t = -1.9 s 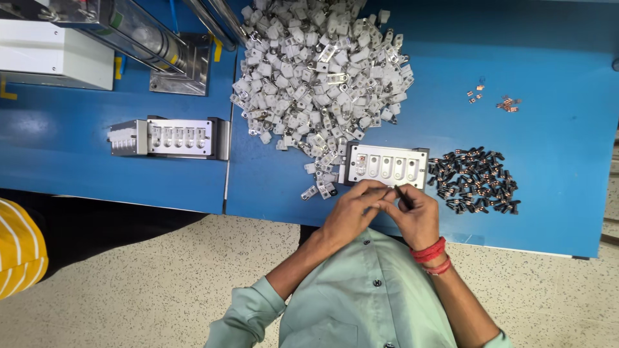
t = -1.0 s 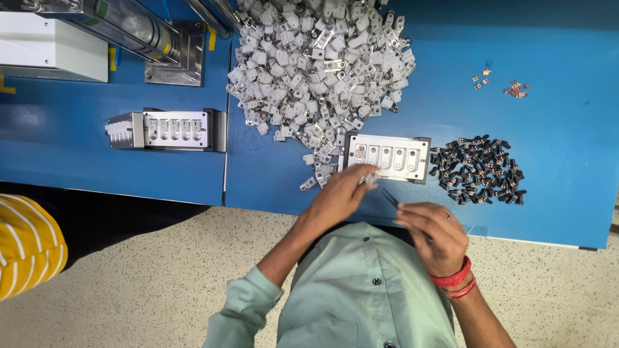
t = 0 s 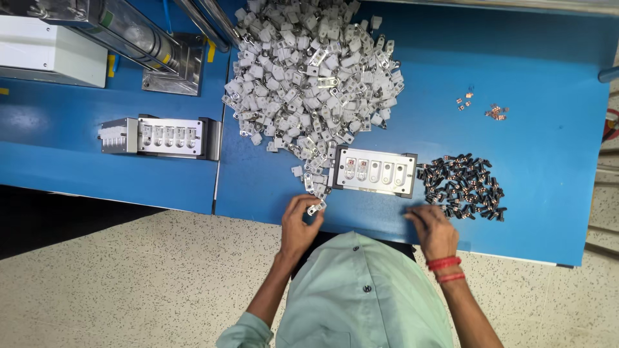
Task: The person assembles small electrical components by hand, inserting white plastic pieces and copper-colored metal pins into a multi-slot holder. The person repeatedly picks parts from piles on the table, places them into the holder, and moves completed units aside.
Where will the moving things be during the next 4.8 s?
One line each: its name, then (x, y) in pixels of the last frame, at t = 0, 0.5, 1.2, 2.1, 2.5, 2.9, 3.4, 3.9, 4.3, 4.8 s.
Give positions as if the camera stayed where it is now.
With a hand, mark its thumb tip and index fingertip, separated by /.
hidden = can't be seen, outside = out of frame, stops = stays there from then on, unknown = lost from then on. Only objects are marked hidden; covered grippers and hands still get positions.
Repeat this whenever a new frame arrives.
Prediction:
black tweezers: (422, 212) (391, 208) (382, 220) (447, 181) (434, 161) (446, 147) (446, 153) (385, 217) stops
white plastic piece: (315, 208) (362, 206) (361, 207) (376, 172) stops
white plastic piece: (297, 171) (297, 171) (297, 171) (297, 171) (297, 171) (291, 174) (285, 177) (349, 199) (356, 210) (355, 216)
left hand: (323, 210)/(319, 200) (366, 215)/(371, 195) (366, 214)/(375, 199) (314, 168)/(308, 158) (302, 182)/(300, 169) (299, 189)/(301, 172) (295, 179)/(288, 170) (349, 194)/(357, 188) (366, 226)/(371, 203) (364, 220)/(369, 207)
right hand: (407, 216)/(409, 211) (373, 208)/(376, 203) (380, 227)/(382, 221) (438, 179)/(443, 172) (426, 162)/(433, 157) (433, 144)/(443, 143) (429, 159)/(442, 152) (371, 218)/(373, 207) stops

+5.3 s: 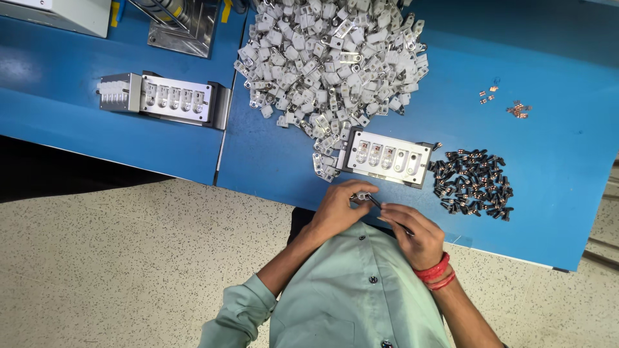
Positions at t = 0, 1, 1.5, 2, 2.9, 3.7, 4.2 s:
black tweezers: (385, 211) (418, 166) (445, 149) (417, 212) (384, 207) (423, 165) (442, 175)
white plastic piece: (362, 196) (403, 162) stops
white plastic piece: hidden (321, 169) (325, 171) (356, 183) (364, 196) (415, 164) (413, 164)
left hand: (368, 205)/(375, 189) (328, 176)/(325, 157) (327, 177)/(322, 166) (364, 192)/(364, 175) (368, 206)/(376, 190) (346, 194)/(343, 175) (332, 184)/(328, 168)
right hand: (387, 220)/(385, 212) (405, 172)/(419, 155) (436, 151)/(442, 146) (393, 205)/(401, 200) (386, 224)/(386, 216) (408, 172)/(423, 155) (429, 175)/(442, 164)

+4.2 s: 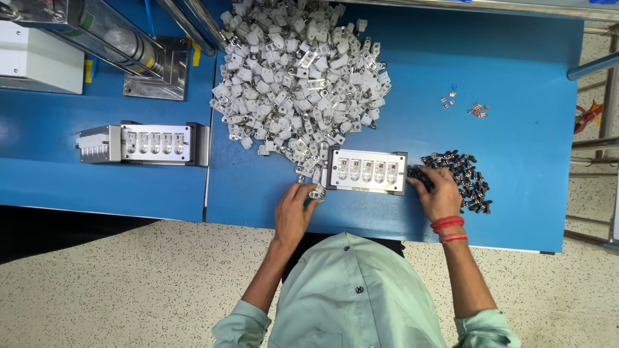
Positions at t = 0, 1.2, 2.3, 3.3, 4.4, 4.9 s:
black tweezers: (424, 179) hidden (424, 170) (376, 214) (392, 237) (382, 228)
white plastic piece: (316, 193) (347, 212) (356, 205) stops
white plastic piece: hidden (319, 187) (319, 187) (343, 214) (350, 216) (350, 216)
small black and copper pin: (411, 172) (372, 222) hidden hidden hidden hidden
left hand: (319, 201)/(314, 186) (354, 217)/(360, 203) (337, 209)/(334, 192) (343, 205)/(352, 198) (363, 223)/(364, 208) (360, 230)/(365, 208)
right hand: (412, 181)/(422, 169) (372, 222)/(368, 213) (413, 176)/(423, 164) (361, 219)/(357, 205) (380, 235)/(385, 227) (367, 228)/(369, 221)

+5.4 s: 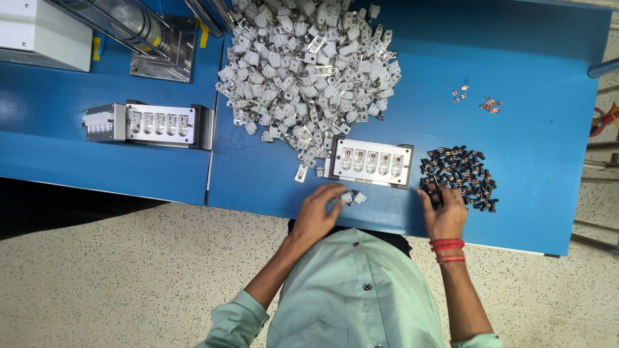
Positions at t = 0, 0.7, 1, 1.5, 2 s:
black tweezers: (438, 191) (426, 209) (391, 217) (386, 215) (397, 216)
white plastic piece: (320, 172) (324, 176) (333, 188) (360, 205) (363, 209)
small black and copper pin: hidden (409, 203) (370, 212) (374, 213) (377, 214)
left hand: (342, 201)/(344, 186) (330, 182)/(323, 173) (337, 192)/(331, 179) (362, 207)/(370, 198) (370, 219)/(374, 202)
right hand: (421, 192)/(430, 188) (409, 208)/(414, 201) (376, 218)/(380, 208) (369, 217)/(375, 203) (378, 217)/(382, 208)

